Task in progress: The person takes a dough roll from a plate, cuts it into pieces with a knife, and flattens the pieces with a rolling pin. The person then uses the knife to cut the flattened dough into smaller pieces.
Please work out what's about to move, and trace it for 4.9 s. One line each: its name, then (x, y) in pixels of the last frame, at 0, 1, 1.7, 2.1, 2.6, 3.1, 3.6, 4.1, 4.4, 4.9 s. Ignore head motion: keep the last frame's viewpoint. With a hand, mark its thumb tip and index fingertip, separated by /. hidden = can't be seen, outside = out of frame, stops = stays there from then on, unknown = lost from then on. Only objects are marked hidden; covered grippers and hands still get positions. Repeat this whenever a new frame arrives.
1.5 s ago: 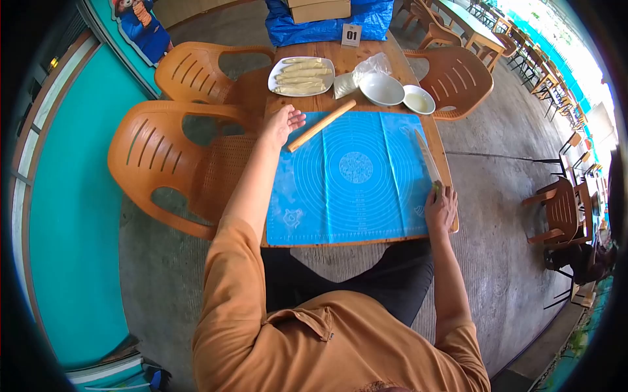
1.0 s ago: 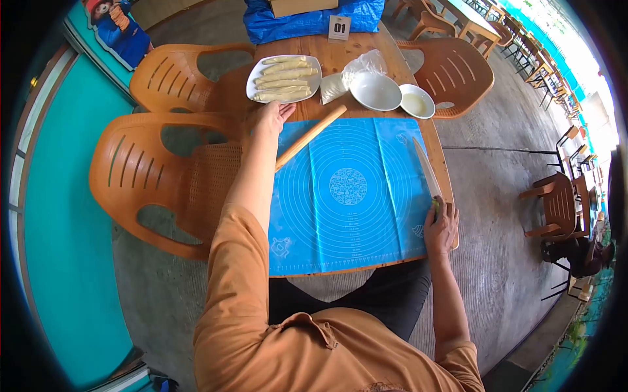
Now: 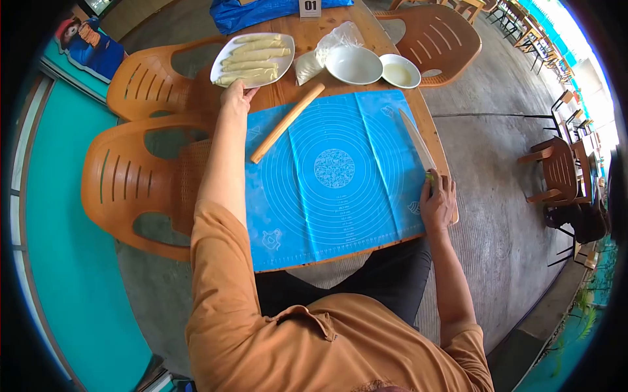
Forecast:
white plate of dough rolls: (252, 60) (300, 222) (291, 206) (286, 197) (287, 192) (277, 189) (264, 155) stops
wooden rolling pin: (287, 122) (287, 122) (287, 122) (287, 122) (287, 122) (287, 118) (289, 112) (308, 92) stops
pale dough roll: (257, 38) (321, 201) (320, 200) (321, 200) (324, 195) (314, 199) (295, 158) stops
left hand: (246, 77)/(242, 71) (268, 248)/(274, 239) (240, 225)/(246, 216) (226, 207)/(230, 199) (238, 197)/(237, 185) (230, 189)/(231, 180) (218, 161)/(221, 153) (220, 152)/(221, 141) (224, 136)/(218, 131) (306, 136)/(288, 134)

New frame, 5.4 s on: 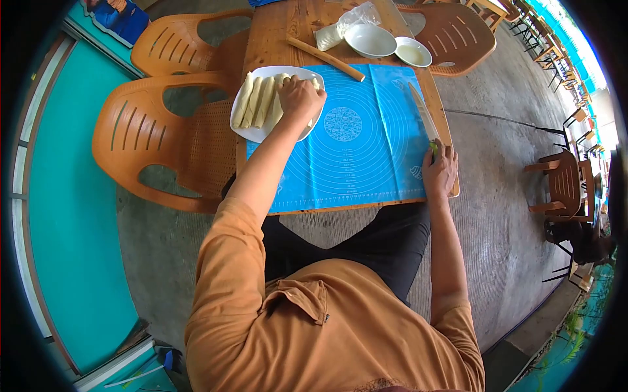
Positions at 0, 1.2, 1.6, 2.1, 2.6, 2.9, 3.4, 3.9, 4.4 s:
knife with green handle: (428, 123) (428, 123) (428, 123) (428, 123) (428, 123) (428, 123) (429, 130) (401, 168) (375, 188)
pale dough roll: (316, 94) (314, 102) (310, 100) (287, 106) (343, 152) (356, 151) (359, 151) stops
left hand: (320, 88)/(304, 87) (319, 87)/(308, 93) (318, 84)/(310, 87) (302, 90)/(296, 88) (356, 141)/(346, 140) (360, 150)/(350, 145) (363, 147)/(358, 138) (360, 146)/(355, 143) (359, 145)/(355, 144)
right hand: (432, 147)/(438, 138) (432, 147)/(438, 137) (431, 146)/(440, 135) (358, 137)/(370, 113) (327, 171)/(325, 157) (374, 172)/(380, 160) (431, 153)/(441, 141) (409, 205)/(416, 185) (381, 225)/(391, 203)

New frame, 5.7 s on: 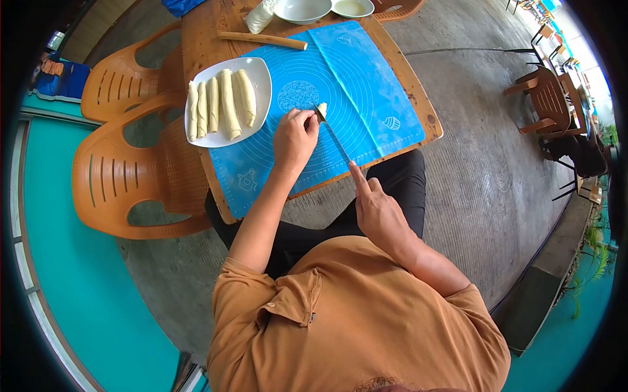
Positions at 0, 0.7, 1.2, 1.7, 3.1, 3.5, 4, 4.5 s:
pale dough roll: (318, 116) (319, 117) (309, 139) (306, 146) stops
left hand: (316, 114)/(312, 113) (315, 113)/(312, 113) (322, 99)/(314, 100) (320, 115)/(311, 112) (320, 115)/(311, 112) (320, 115)/(311, 113) (319, 114)/(312, 115) (313, 108)/(308, 105)
right hand: (359, 197)/(357, 159) (359, 200)/(354, 160) (363, 199)/(355, 157) (362, 191)/(358, 155) (362, 192)/(359, 156) (365, 199)/(355, 159) (372, 193)/(359, 154) (371, 184)/(365, 152)

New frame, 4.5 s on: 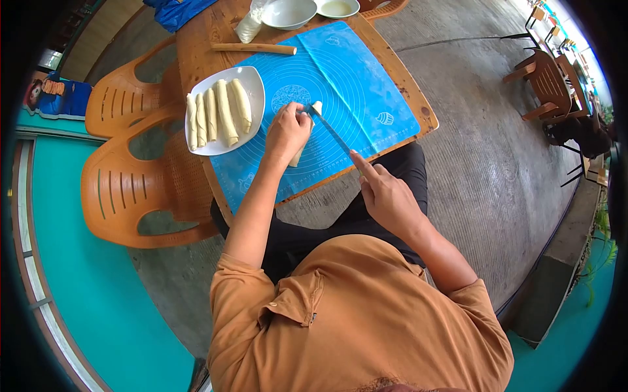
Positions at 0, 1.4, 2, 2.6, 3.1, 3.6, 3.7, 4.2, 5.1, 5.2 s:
knife with green handle: (341, 144) (345, 157) (357, 163) (353, 132) (349, 131) (351, 141) (346, 148) (332, 164) (328, 166) (327, 167)
small dough piece: (317, 107) (319, 106) (321, 93) (318, 96) stops
left hand: (305, 110)/(300, 108) (323, 108)/(310, 104) (325, 90)/(315, 92) (315, 88)/(313, 88) (314, 88)/(311, 88) (303, 106)/(301, 102) (302, 117)/(298, 113) (305, 127)/(301, 124) stops
right hand: (364, 179)/(356, 148) (368, 191)/(357, 162) (386, 199)/(375, 170) (369, 164)/(364, 134) (365, 162)/(359, 133) (370, 178)/(366, 145) (366, 186)/(361, 152) (348, 205)/(346, 168) (341, 207)/(341, 170) (341, 208)/(341, 171)

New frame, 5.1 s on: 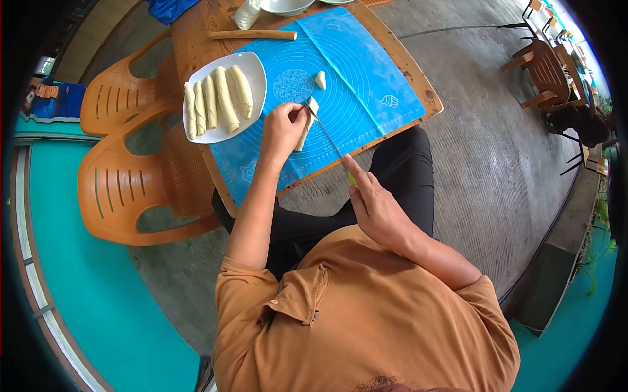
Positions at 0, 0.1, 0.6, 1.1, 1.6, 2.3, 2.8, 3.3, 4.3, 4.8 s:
right hand: (351, 190)/(350, 151) (350, 191)/(350, 152) (348, 191)/(346, 153) (347, 186)/(344, 154) (345, 186)/(346, 151) (344, 185)/(344, 153) (344, 184)/(344, 151) (351, 181)/(352, 147) (365, 173)/(360, 151) (356, 179)/(351, 155)

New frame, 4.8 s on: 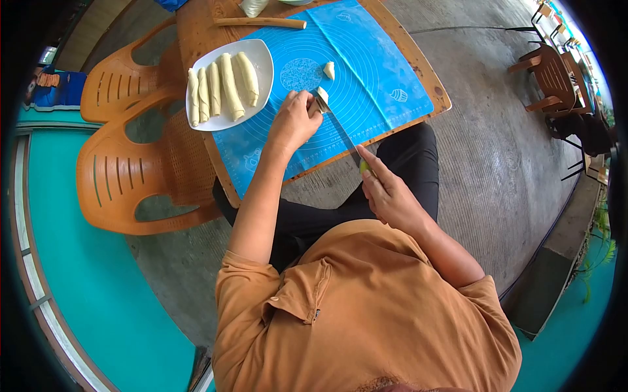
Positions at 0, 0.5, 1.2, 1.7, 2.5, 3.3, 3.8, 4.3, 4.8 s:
knife with green handle: (349, 144) (342, 145) (347, 142) (350, 143) (353, 139) (370, 138) (370, 139) (356, 153) (339, 161)
pale dough roll: (314, 111) (314, 110) (315, 111) (316, 110) (312, 124) stops
small dough wedge: (322, 95) (322, 95) (322, 95) (322, 95) (322, 100) (314, 87) (310, 67) stops
left hand: (318, 107)/(309, 100) (319, 106)/(310, 100) (319, 106)/(310, 100) (319, 104)/(309, 97) (319, 97)/(308, 91) (325, 85)/(305, 76) (319, 63)/(300, 54) (307, 99)/(300, 97) (311, 111)/(304, 113)
right hand: (365, 173)/(360, 148) (352, 179)/(351, 150) (359, 177)/(359, 144) (361, 176)/(359, 147) (369, 173)/(362, 146) (385, 170)/(378, 145) (385, 173)/(378, 146) (373, 185)/(366, 156) (354, 197)/(350, 165)

